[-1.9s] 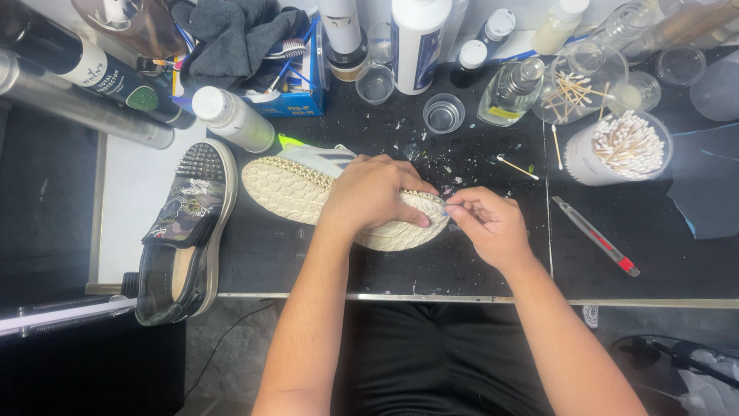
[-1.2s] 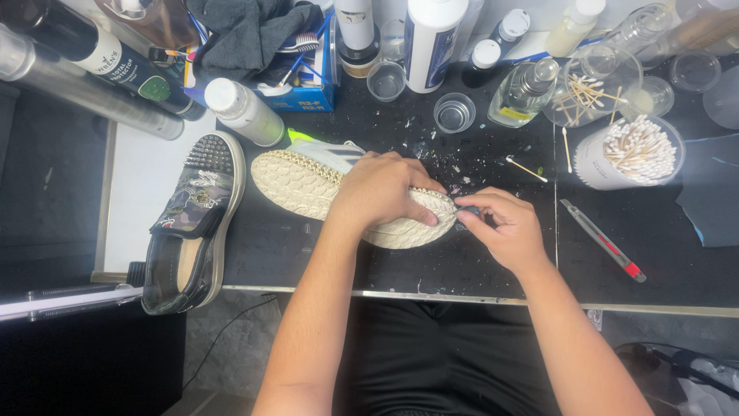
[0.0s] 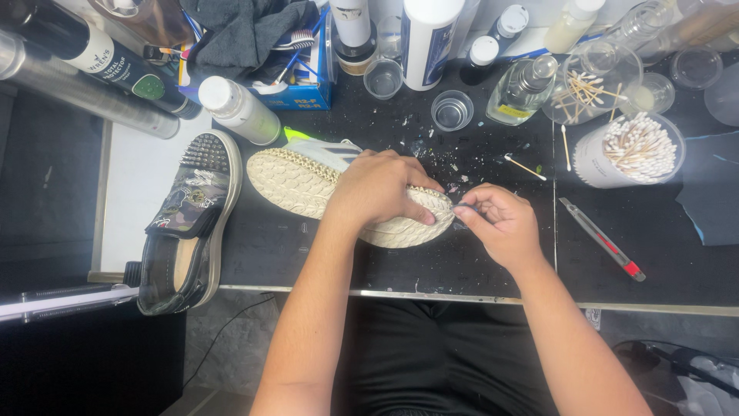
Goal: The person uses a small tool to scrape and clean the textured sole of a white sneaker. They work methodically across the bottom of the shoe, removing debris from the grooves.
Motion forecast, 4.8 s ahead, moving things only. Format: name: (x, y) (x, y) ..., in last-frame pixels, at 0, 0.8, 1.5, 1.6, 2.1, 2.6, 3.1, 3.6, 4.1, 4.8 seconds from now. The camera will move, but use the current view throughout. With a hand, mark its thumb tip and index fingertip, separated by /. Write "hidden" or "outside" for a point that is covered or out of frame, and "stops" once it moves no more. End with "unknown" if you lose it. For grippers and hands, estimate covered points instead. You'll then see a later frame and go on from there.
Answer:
small gray-blue scraping tool: (462, 207) (465, 209) (464, 211) (466, 209) (455, 194) (453, 194) (460, 197) (464, 190) (455, 181) (455, 194)
left hand: (430, 229)/(438, 193) (431, 231)/(439, 193) (428, 229)/(437, 187) (432, 223)/(430, 180) (428, 186)/(423, 171) (425, 180)/(422, 177) stops
right hand: (457, 210)/(461, 204) (456, 213)/(461, 206) (454, 214)/(460, 209) (458, 213)/(462, 208) (451, 199)/(455, 192) (445, 198)/(452, 191) (450, 201)/(456, 194) (460, 198)/(462, 192) (451, 187)/(453, 180) (448, 197)/(453, 192)

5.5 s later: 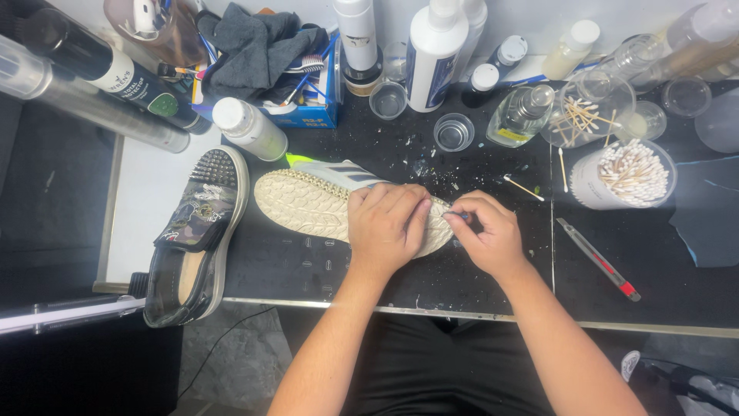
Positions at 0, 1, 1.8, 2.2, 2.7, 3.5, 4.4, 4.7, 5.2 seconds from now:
left hand: (428, 200)/(426, 197) (429, 200)/(427, 197) (429, 201)/(426, 198) (428, 200)/(426, 199) (430, 201)/(427, 197) (416, 219)/(414, 215) (414, 221)/(413, 217) (416, 219)/(414, 215) (417, 217)/(417, 213)
right hand: (446, 217)/(453, 211) (448, 217)/(455, 210) (454, 218)/(460, 213) (451, 218)/(456, 210) (455, 219)/(460, 212) (467, 228)/(467, 217) (456, 228)/(456, 221) (452, 227)/(455, 223) (455, 227)/(461, 223)

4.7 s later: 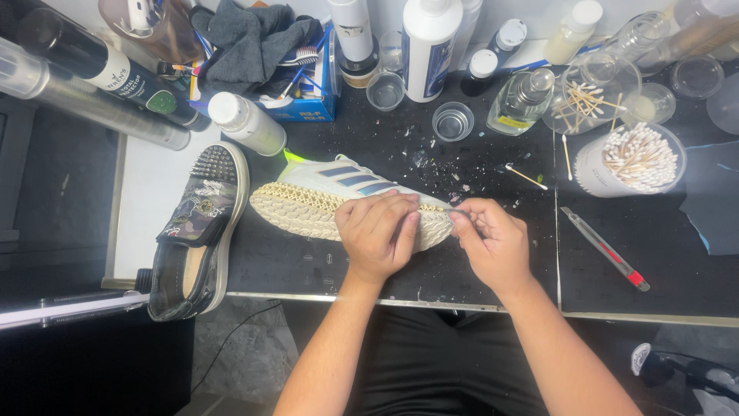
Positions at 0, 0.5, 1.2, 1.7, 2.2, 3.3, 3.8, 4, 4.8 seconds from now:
right hand: (454, 218)/(457, 214) (457, 218)/(464, 214) (457, 217)/(460, 215) (458, 213)/(460, 211) (458, 206)/(458, 207) stops

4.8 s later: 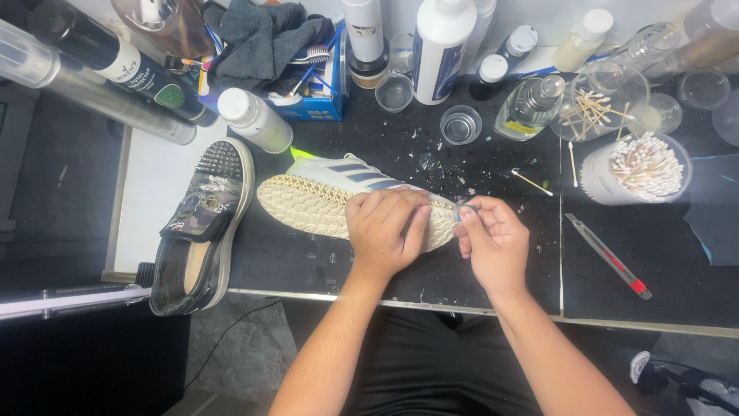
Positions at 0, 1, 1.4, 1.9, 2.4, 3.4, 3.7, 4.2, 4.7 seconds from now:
small gray-blue scraping tool: (461, 211) (462, 208) (449, 211) (472, 213) (461, 205) (461, 209) (487, 229) (488, 232) (493, 220)
left hand: (426, 205)/(424, 202) (426, 206)/(424, 202) (428, 204)/(424, 201) (439, 190)/(436, 188) (434, 187)/(435, 186) (433, 186)/(435, 186) (433, 187)/(434, 185) (389, 234)/(387, 209) (378, 271)/(397, 199)
right hand: (464, 209)/(464, 206) (463, 209)/(464, 203) (452, 215)/(453, 210) (475, 215)/(475, 210) (463, 210)/(467, 206) (461, 215)/(467, 211) (491, 233)/(493, 229) (493, 231)/(500, 220) (495, 233)/(500, 210)

